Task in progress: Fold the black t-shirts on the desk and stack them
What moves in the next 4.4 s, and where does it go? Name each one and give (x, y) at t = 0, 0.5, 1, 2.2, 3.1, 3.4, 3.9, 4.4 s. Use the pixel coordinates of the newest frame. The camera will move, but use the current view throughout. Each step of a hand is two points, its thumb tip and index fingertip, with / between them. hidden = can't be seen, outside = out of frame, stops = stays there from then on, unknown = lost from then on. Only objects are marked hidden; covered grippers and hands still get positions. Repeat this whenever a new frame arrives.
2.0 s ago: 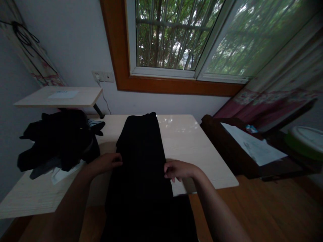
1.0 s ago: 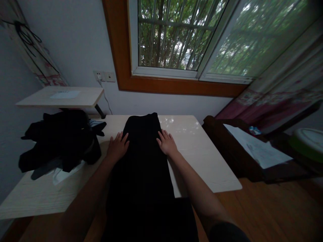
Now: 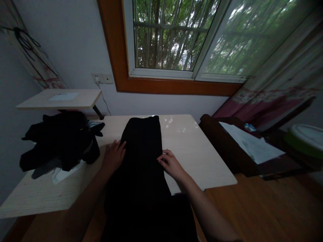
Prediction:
black t-shirt: (140, 169) (144, 175) (144, 174) (144, 172) (142, 159) (141, 160) stops
left hand: (124, 150)/(125, 143) (125, 166)/(126, 158) (142, 146)/(145, 139) (129, 140)/(122, 129) unknown
right hand: (160, 160)/(158, 160) (168, 168)/(165, 168) (152, 145)/(150, 137) (161, 139)/(161, 132) (156, 122)/(153, 114) (154, 127)/(153, 120) (154, 127)/(151, 121) (156, 128)/(155, 122)

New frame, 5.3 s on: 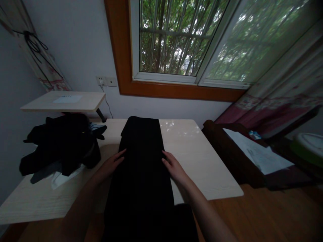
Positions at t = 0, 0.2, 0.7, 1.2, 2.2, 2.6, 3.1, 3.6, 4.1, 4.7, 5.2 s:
black t-shirt: (142, 169) (142, 170) (142, 168) (141, 169) (142, 166) (143, 165) (142, 166) (142, 166) (142, 165) (143, 163) (143, 160)
left hand: (124, 157)/(126, 150) (124, 155)/(125, 148) (127, 158)/(129, 152) (119, 178)/(125, 170) (125, 144)/(126, 138) (126, 139)/(127, 133) (125, 148)/(125, 141) (124, 157)/(124, 152) (125, 147)/(125, 139) (128, 137)/(128, 131) (128, 132)/(128, 126)
right hand: (163, 159)/(161, 151) (163, 156)/(161, 149) (162, 157)/(160, 150) (166, 170)/(162, 171) (159, 145)/(158, 139) (160, 138)/(159, 133) (162, 150)/(161, 144) (167, 159)/(165, 150) (166, 149)/(164, 141) (158, 139)/(159, 133) (157, 132)/(158, 127)

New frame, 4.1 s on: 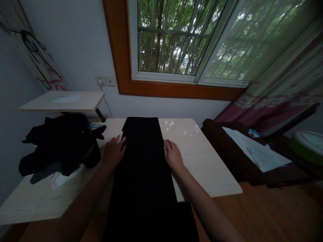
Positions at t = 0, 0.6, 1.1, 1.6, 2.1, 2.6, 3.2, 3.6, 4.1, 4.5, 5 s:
left hand: (125, 146)/(125, 138) (128, 137)/(127, 131) (128, 131)/(127, 126) (127, 135)/(127, 128) (129, 159)/(136, 152) (120, 186)/(123, 190) (116, 169)/(122, 166) (114, 164)/(124, 157) (116, 173)/(129, 167) (113, 175)/(127, 171) (116, 180)/(130, 175)
right hand: (165, 148)/(164, 140) (157, 138)/(159, 132) (156, 132)/(157, 127) (158, 134)/(159, 129) (160, 158)/(153, 151) (162, 171)/(155, 167) (141, 173)/(136, 163) (156, 180)/(147, 175) (171, 172)/(165, 164) (171, 180)/(162, 174) (172, 177)/(167, 176)

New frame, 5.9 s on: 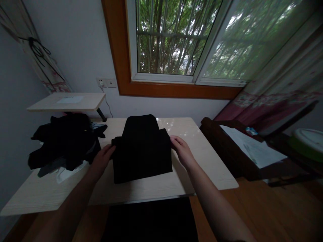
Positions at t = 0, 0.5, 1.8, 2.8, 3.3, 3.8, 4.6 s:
black t-shirt: (142, 149) (143, 149) (145, 158) (143, 169) (143, 164) (143, 155) (142, 151)
left hand: (116, 148)/(116, 147) (125, 161)/(119, 146) (124, 153)/(120, 142) (122, 166)/(118, 162) (116, 141)/(116, 137) (128, 140)/(122, 133) (125, 136)/(125, 126)
right hand: (171, 141)/(168, 141) (164, 160)/(165, 149) (167, 149)/(168, 150) (164, 163)/(170, 163) (171, 139)/(168, 137) (159, 134)/(162, 128) (159, 132)/(159, 124)

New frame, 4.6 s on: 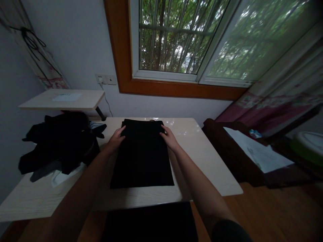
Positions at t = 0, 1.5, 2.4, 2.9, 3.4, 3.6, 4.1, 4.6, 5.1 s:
black t-shirt: (143, 153) (143, 156) (143, 157) (144, 157) (144, 157) (144, 160) (145, 158) (142, 160) (143, 156)
left hand: (125, 137)/(126, 126) (121, 162)/(126, 152) (107, 184)/(119, 176) (112, 193)/(123, 181) (109, 184)/(121, 178) (106, 186)/(117, 178) (114, 150)/(116, 148) (122, 157)/(115, 146) (121, 154)/(114, 140)
right hand: (161, 133)/(161, 125) (163, 156)/(163, 145) (173, 190)/(167, 177) (175, 185)/(169, 181) (177, 181)/(172, 178) (183, 181)/(178, 178) (178, 144)/(176, 142) (163, 156)/(164, 143) (168, 156)/(170, 143)

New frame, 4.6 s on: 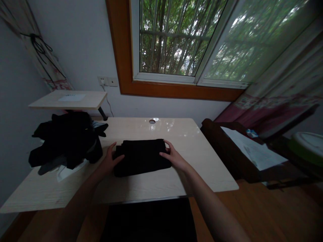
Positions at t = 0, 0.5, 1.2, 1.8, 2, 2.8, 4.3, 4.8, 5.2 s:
left hand: (123, 153)/(116, 143) (122, 150)/(116, 137) (128, 156)/(120, 141) (121, 167)/(126, 159) (123, 163)/(126, 159) (138, 146)/(139, 138) (120, 166)/(131, 156) (122, 166)/(131, 157) (136, 147)/(137, 139)
right hand: (162, 153)/(163, 141) (167, 152)/(168, 141) (166, 149)/(167, 140) (165, 148)/(168, 139) (168, 148)/(170, 139) (153, 147)/(155, 138) (169, 165)/(161, 160) (172, 160)/(164, 154) (143, 145)/(143, 137)

